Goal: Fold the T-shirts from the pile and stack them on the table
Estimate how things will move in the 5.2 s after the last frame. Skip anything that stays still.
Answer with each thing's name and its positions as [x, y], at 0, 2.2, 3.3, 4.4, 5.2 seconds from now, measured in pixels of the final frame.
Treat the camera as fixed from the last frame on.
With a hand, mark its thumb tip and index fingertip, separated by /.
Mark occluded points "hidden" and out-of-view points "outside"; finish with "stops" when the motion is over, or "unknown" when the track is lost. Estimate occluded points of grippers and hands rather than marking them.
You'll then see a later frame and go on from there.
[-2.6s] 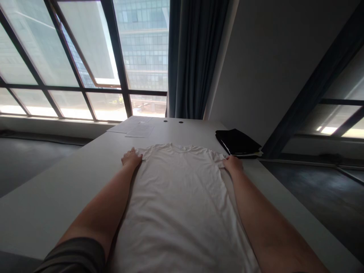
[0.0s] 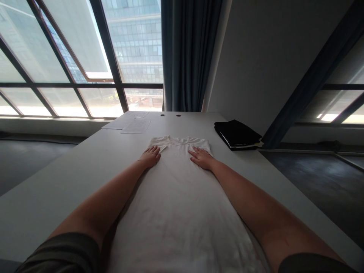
white T-shirt: [181, 196] [186, 185] [192, 186] [179, 195] [178, 197]
left hand: [159, 155]/[160, 148] [164, 245]/[172, 212] [252, 263]/[260, 261] [161, 251]/[174, 248] [136, 241]/[154, 233]
right hand: [190, 158]/[189, 151] [174, 143]/[175, 139] [208, 140]/[205, 142] [190, 170]/[181, 168] [201, 251]/[186, 240]

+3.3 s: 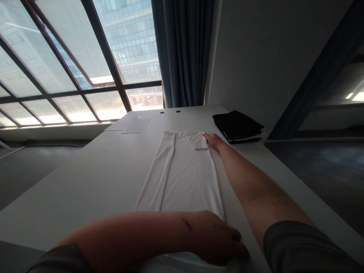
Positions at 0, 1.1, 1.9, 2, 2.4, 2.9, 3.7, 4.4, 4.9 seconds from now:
white T-shirt: [185, 182] [167, 192] [166, 193] [165, 193] [166, 193] [173, 185] [176, 187] [173, 191] [177, 188]
left hand: [234, 261]/[245, 259] [144, 245]/[155, 242] [125, 234]/[141, 228] [126, 238]/[141, 230] [138, 220]/[142, 218] [152, 188]/[154, 181] [165, 138]/[166, 134] [157, 173]/[162, 169] [166, 162]/[165, 151]
right hand: [204, 135]/[203, 137] [183, 167]/[174, 165] [185, 246]/[171, 235] [189, 252]/[173, 242] [188, 213]/[196, 222] [195, 186]/[195, 179] [186, 139]/[183, 136] [196, 168]/[188, 169] [187, 160]/[188, 151]

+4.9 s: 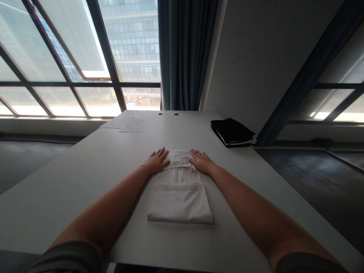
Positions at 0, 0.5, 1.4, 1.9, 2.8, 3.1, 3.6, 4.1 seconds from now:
white T-shirt: [179, 187] [179, 186] [181, 187] [180, 175] [182, 173] [184, 181] [184, 182] [179, 181]
left hand: [169, 162]/[168, 151] [162, 225]/[174, 205] [156, 186]/[159, 186] [164, 160]/[165, 159] [170, 167]/[171, 159] [168, 166]/[167, 165] [176, 166]/[176, 165] [166, 161]/[163, 166]
right hand: [189, 160]/[190, 152] [199, 229]/[188, 213] [199, 185]/[198, 187] [198, 163]/[195, 160] [193, 166]/[197, 159] [192, 169]/[194, 161] [194, 164]/[192, 156] [191, 173]/[186, 161]

